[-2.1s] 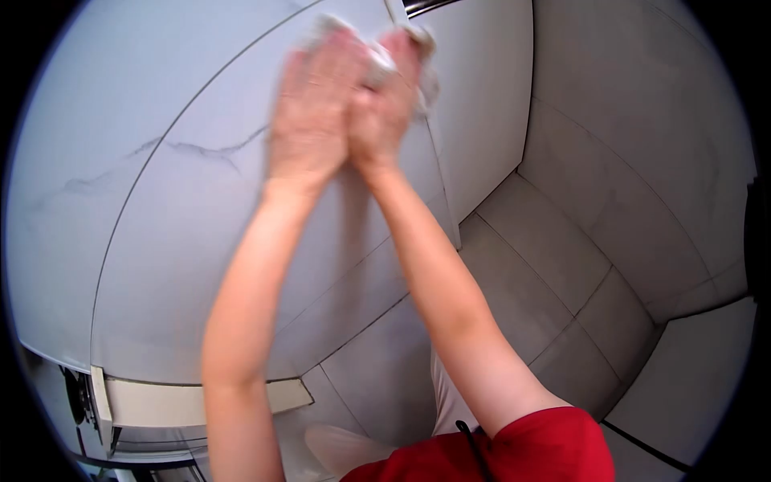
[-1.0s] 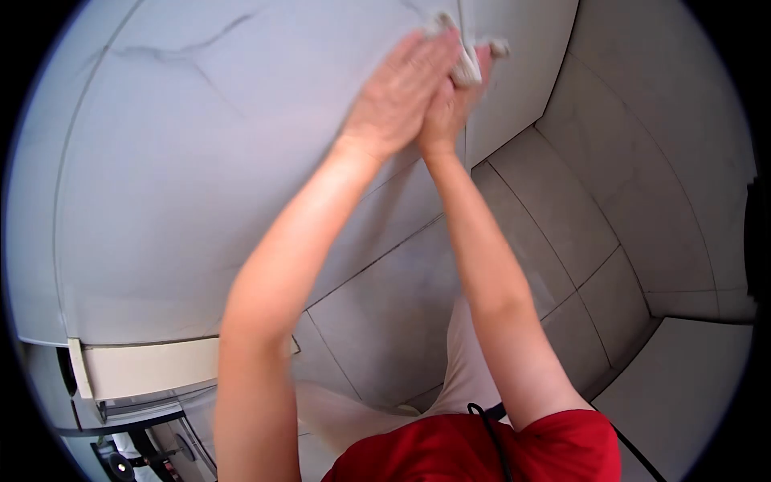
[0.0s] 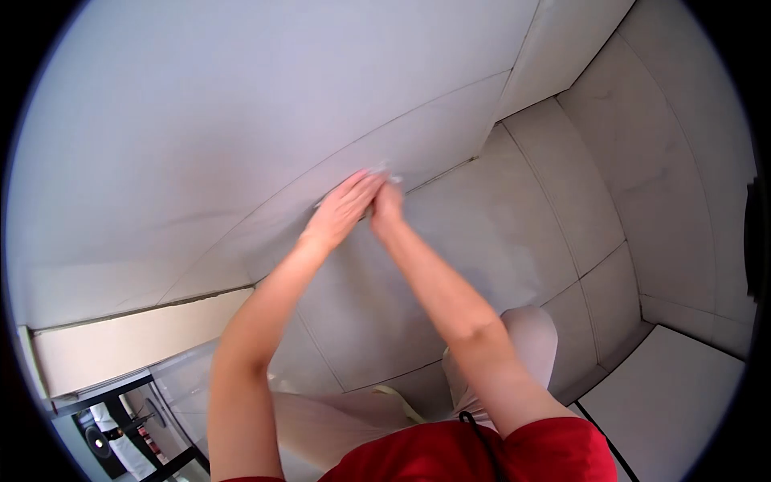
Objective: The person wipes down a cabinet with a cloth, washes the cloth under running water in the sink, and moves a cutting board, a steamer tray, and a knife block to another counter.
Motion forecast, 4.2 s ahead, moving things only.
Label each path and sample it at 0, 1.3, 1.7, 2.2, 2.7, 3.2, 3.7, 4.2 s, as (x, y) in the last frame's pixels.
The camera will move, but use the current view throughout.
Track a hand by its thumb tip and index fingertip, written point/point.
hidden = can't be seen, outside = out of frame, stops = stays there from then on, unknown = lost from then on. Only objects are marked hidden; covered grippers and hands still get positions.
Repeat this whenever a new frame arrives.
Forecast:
white cleaning cloth: (381, 178) (430, 133) (348, 211) (315, 213) (165, 297) (140, 339) (138, 352) (144, 380)
left hand: (357, 204)/(378, 178) (378, 169)/(404, 137) (327, 238)/(344, 215) (290, 255)/(294, 226) (171, 320)/(155, 304) (146, 356)/(135, 323) (130, 363)/(129, 354) (110, 353)/(110, 330)
right hand: (380, 175)/(373, 171) (428, 131)/(444, 126) (356, 209)/(334, 206) (327, 200)/(309, 200) (171, 278)/(159, 283) (116, 332)/(122, 309) (138, 372)/(138, 342) (114, 381)/(100, 337)

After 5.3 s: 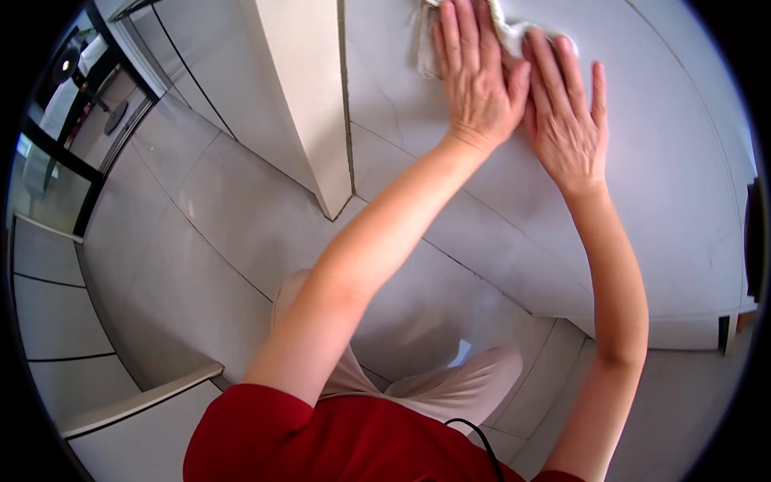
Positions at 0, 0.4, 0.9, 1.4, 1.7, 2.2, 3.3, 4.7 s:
white cleaning cloth: (500, 34) (432, 102) (366, 156) (390, 206) (413, 228) (458, 239) (490, 243) (581, 310)
left hand: (526, 57)/(481, 1) (440, 117)/(408, 87) (382, 167)/(366, 152) (400, 208)/(385, 199) (424, 240)/(414, 223) (454, 237)/(451, 231) (473, 230)/(483, 231) (553, 309)/(572, 312)
right hand: (530, 87)/(528, 43) (463, 139)/(444, 107) (397, 187)/(377, 170) (419, 223)/(402, 211) (449, 255)/(435, 241) (480, 261)/(467, 244) (512, 260)/(502, 244) (579, 324)/(582, 317)

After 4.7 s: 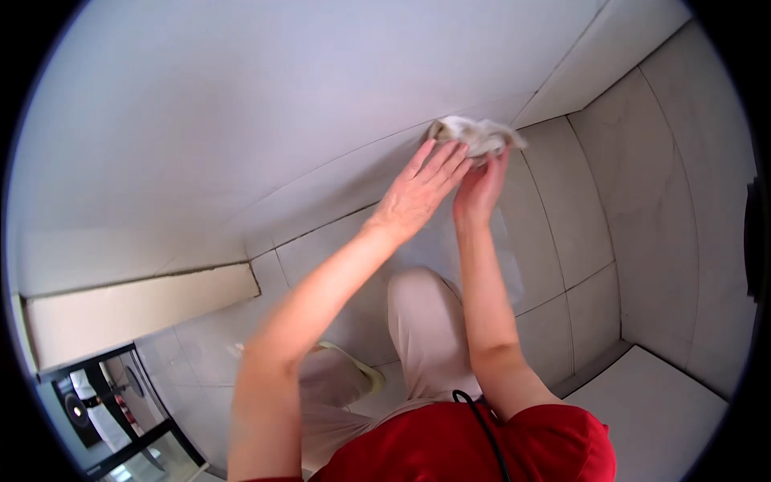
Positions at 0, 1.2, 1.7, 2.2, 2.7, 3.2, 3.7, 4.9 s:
white cleaning cloth: (476, 136) (470, 155) (444, 149) (420, 162) (509, 86) (413, 148) (431, 131) (574, 38)
left hand: (432, 183)/(460, 158) (401, 165)/(443, 150) unknown
right hand: (497, 151)/(497, 134) (481, 143)/(461, 131) (465, 130)/(445, 118) (427, 157)/(413, 152) (536, 80)/(520, 81) (429, 144)/(437, 150) (455, 111)/(429, 96) unknown

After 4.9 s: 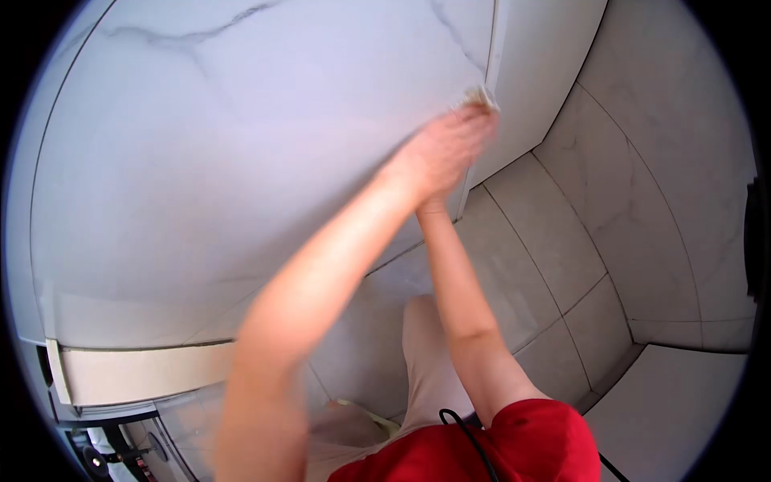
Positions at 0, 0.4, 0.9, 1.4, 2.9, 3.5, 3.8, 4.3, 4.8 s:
white cleaning cloth: (477, 101) (474, 172) (83, 179) (190, 308) (96, 346) (188, 329) (251, 331) (218, 333) (263, 327)
left hand: (465, 152)/(490, 128) (461, 193)/(471, 167) (138, 244)/(93, 215) (196, 320)/(189, 314) (98, 368)/(89, 353) (178, 353)/(166, 334) (164, 356)/(154, 339) stops

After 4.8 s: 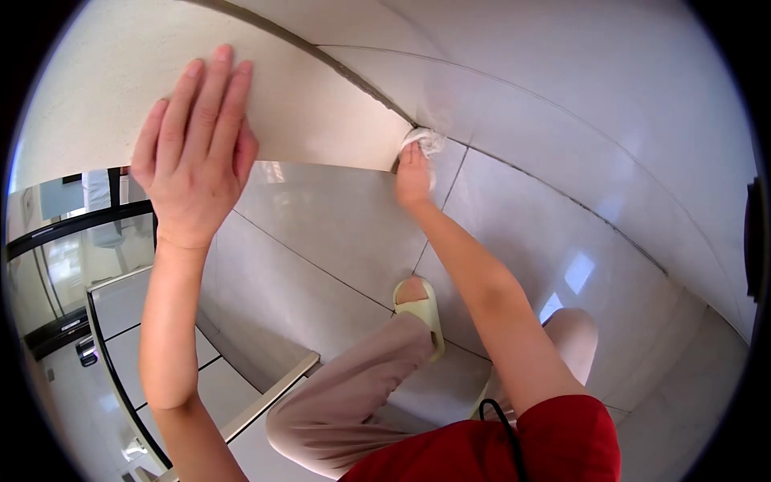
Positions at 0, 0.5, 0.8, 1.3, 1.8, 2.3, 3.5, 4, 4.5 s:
white cleaning cloth: (422, 146) (483, 166) (568, 214) (616, 245) (648, 300) (601, 300) (676, 42) hidden hidden
left hand: (223, 115)/(242, 64) (220, 121)/(244, 59) (229, 124)/(250, 54) (320, 130)/(336, 81) (662, 317)/(646, 292) (677, 404)/(670, 329) unknown
right hand: (406, 167)/(410, 144) (494, 191)/(484, 172) (581, 240)/(573, 219) (624, 273)/(625, 252) (670, 333)/(676, 308) (648, 389)/(663, 338) unknown

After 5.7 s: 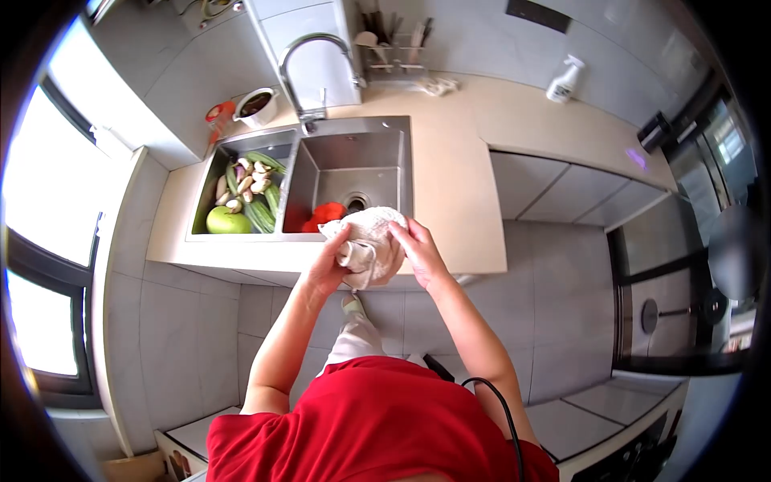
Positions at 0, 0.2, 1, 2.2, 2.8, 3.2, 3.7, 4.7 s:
white cleaning cloth: (370, 246) (339, 208) (336, 178) (350, 206) stops
chrome gooseneck faucet: (311, 39) (311, 39) (308, 48) (284, 66) (282, 70) (293, 86) stops
chrome faucet lever: (323, 99) (323, 99) (323, 99) (323, 99) (323, 99) (323, 99) (331, 100) (341, 113)
left hand: (345, 224)/(360, 224) (311, 189)/(329, 188) (317, 162)/(326, 167) (294, 89)/(303, 87) (286, 98)/(295, 95) (319, 105)/(318, 97) (325, 96)/(326, 94) (351, 210)/(346, 209)
right hand: (391, 222)/(383, 220) (350, 180)/(347, 183) (347, 57)/(354, 49) (305, 108)/(312, 101) (304, 109)/(307, 105) (318, 84)/(321, 88) (326, 94)/(328, 93) (358, 203)/(356, 198)

